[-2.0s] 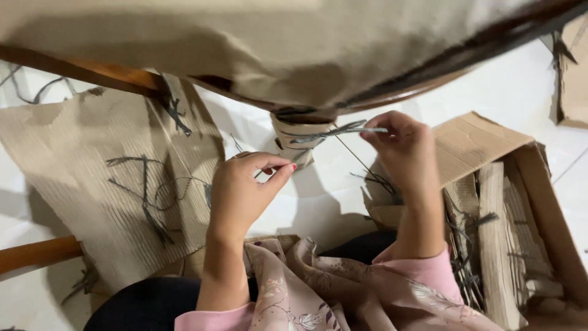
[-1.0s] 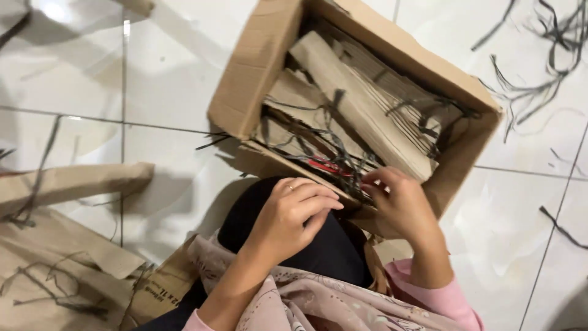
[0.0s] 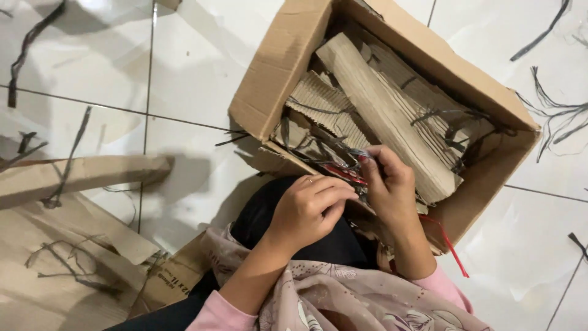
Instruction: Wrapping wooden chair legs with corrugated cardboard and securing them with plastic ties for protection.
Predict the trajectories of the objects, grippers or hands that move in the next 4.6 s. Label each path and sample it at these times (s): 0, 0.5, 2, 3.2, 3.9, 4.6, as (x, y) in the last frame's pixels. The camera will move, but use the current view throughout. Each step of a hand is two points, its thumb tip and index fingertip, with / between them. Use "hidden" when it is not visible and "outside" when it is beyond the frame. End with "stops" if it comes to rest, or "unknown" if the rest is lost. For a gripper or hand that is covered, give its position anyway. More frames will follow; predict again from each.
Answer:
dark gray plastic tie: (358, 154) (157, 258) (131, 240) (83, 204) (128, 222) (105, 247)
left hand: (345, 195)/(357, 194) (179, 293)/(182, 271) (104, 263)/(113, 256) (66, 224)/(67, 197) (93, 240)/(95, 238) (107, 233)/(107, 234)
right hand: (364, 158)/(357, 156) (157, 294)/(159, 261) (157, 220)/(165, 216) (146, 158)/(141, 150) (139, 195)/(143, 190) (102, 261)/(103, 262)

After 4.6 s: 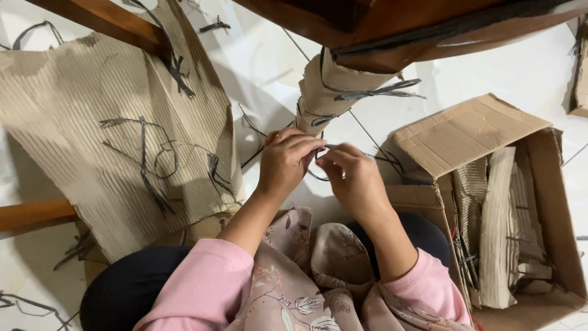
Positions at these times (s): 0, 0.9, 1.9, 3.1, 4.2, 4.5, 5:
dark gray plastic tie: (322, 152) (318, 143) (312, 134) (333, 138) (325, 134) (330, 138) (325, 136)
left hand: (320, 143)/(326, 144) (310, 146)/(312, 149) (290, 131)/(288, 134) (332, 133)/(328, 135) (328, 136)/(327, 135) stops
right hand: (321, 160)/(318, 161) (316, 134)/(312, 141) (334, 113)/(333, 128) (353, 140)/(353, 147) (330, 137)/(322, 143) (334, 137)/(339, 139) (328, 137)/(329, 131)

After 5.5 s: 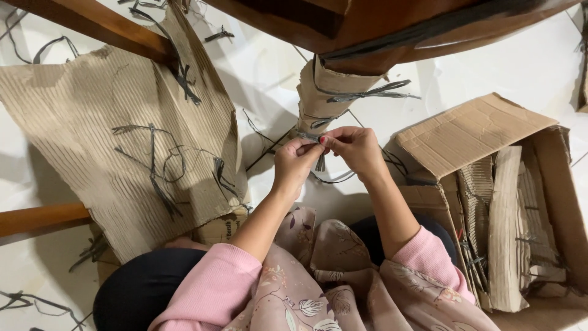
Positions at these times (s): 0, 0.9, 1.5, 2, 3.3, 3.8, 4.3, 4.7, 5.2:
cardboard-wrapped dark wooden chair: (367, 28) (367, 28) (367, 28) (367, 28) (367, 28) (367, 28) outside outside outside
dark gray plastic tie: (318, 141) (318, 142) (317, 139) (313, 141) (321, 88) stops
left hand: (329, 142)/(323, 143) (318, 141)/(314, 144) (318, 139)/(314, 147) (313, 150)/(313, 155) (309, 212)/(298, 208) (300, 239)/(296, 219) (289, 208)/(279, 179) (305, 190)/(301, 159) (302, 187)/(309, 176)
right hand: (322, 142)/(324, 140) (327, 146)/(323, 140) (326, 141)/(325, 138) (332, 131)/(329, 130) (329, 181)/(332, 173) (320, 192)/(323, 190) (291, 161)/(321, 138) (310, 158)/(320, 147) (404, 136)/(410, 129)

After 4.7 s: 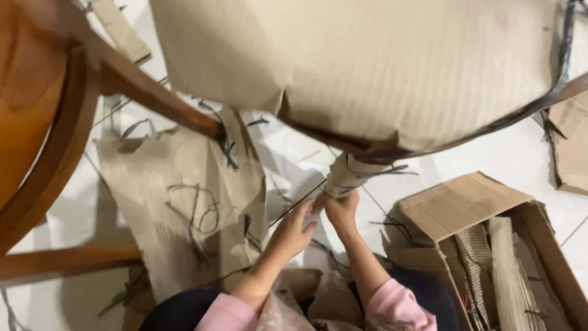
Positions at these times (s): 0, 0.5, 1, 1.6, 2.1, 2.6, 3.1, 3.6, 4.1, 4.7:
cardboard-wrapped dark wooden chair: (367, 69) (391, 75) (371, 79) (489, 79) (273, 151) stops
glossy wooden chair with bare legs: (41, 110) (41, 110) (41, 110) (41, 110) (41, 110) (41, 110) (129, 100) (117, 105) (120, 77) (111, 87)
left hand: (315, 225)/(313, 198) (311, 227)/(317, 217) (313, 222)/(318, 218) (330, 254)/(322, 249) (303, 275)/(294, 278) (346, 298)/(358, 294) (189, 295)/(177, 276) (212, 278)/(209, 263) (208, 283)/(208, 267) (217, 280)/(218, 272)
right hand: (320, 199)/(328, 189) (398, 185)/(402, 180) (449, 195)/(447, 192) (422, 195)/(428, 191) (297, 238)/(295, 233) (151, 270)/(150, 231) (131, 258)/(140, 252) (132, 254)/(135, 251) (150, 243)/(156, 223) (213, 223)/(221, 227)

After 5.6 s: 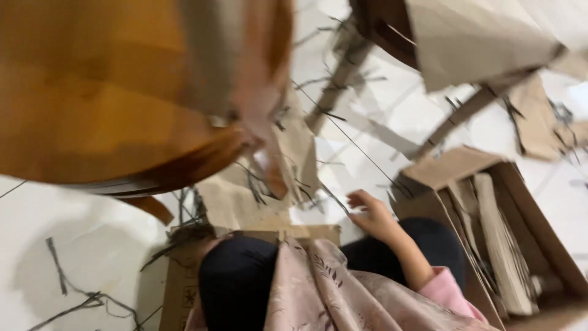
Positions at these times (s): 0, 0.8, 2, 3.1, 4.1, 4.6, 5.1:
curled corrugated cardboard piece: (464, 216) (464, 216) (460, 206) (345, 190) (323, 173) (323, 180) (277, 198)
folded corrugated cardboard strip: hidden (508, 205) (460, 200) (341, 212) (341, 198) (335, 221) (335, 221)
red plastic tie: hidden (547, 255) (548, 234) (426, 167) (367, 157) (379, 167) (379, 167)
left hand: (216, 300)/(212, 291) (363, 235)/(365, 220) (468, 240)/(451, 213) (373, 215)/(352, 172) (334, 181)/(312, 163) (316, 213)/(296, 190) (289, 197)/(279, 191)
right hand: (351, 218)/(349, 196) (500, 242)/(504, 234) (545, 229)/(557, 227) (351, 189)/(351, 150) (338, 168)/(339, 162) (356, 158)/(351, 167) (322, 179)/(321, 179)

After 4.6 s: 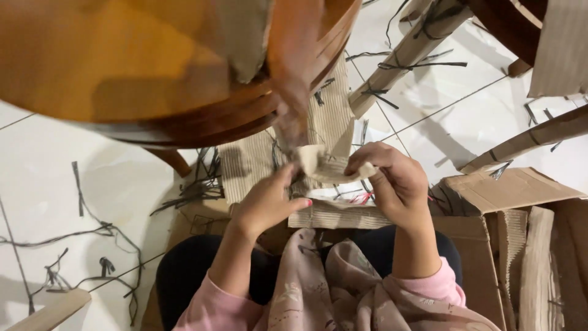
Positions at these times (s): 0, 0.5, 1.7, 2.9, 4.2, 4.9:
curled corrugated cardboard piece: (331, 167) (269, 177) (282, 171) (305, 141) (298, 138) (309, 130)
gray plastic tie: hidden (329, 178) (377, 157) (333, 143) (324, 134) (333, 127)
left hand: (310, 201)/(298, 169) (282, 181)/(273, 171) (286, 189)/(287, 179) (292, 156)/(281, 159) (289, 147)/(276, 147) (290, 139)/(275, 141)
right hand: (364, 164)/(355, 171) (328, 167)/(327, 166) (374, 163)/(365, 168) (337, 156)/(329, 137) (322, 131)/(316, 118) (335, 130)/(333, 108)

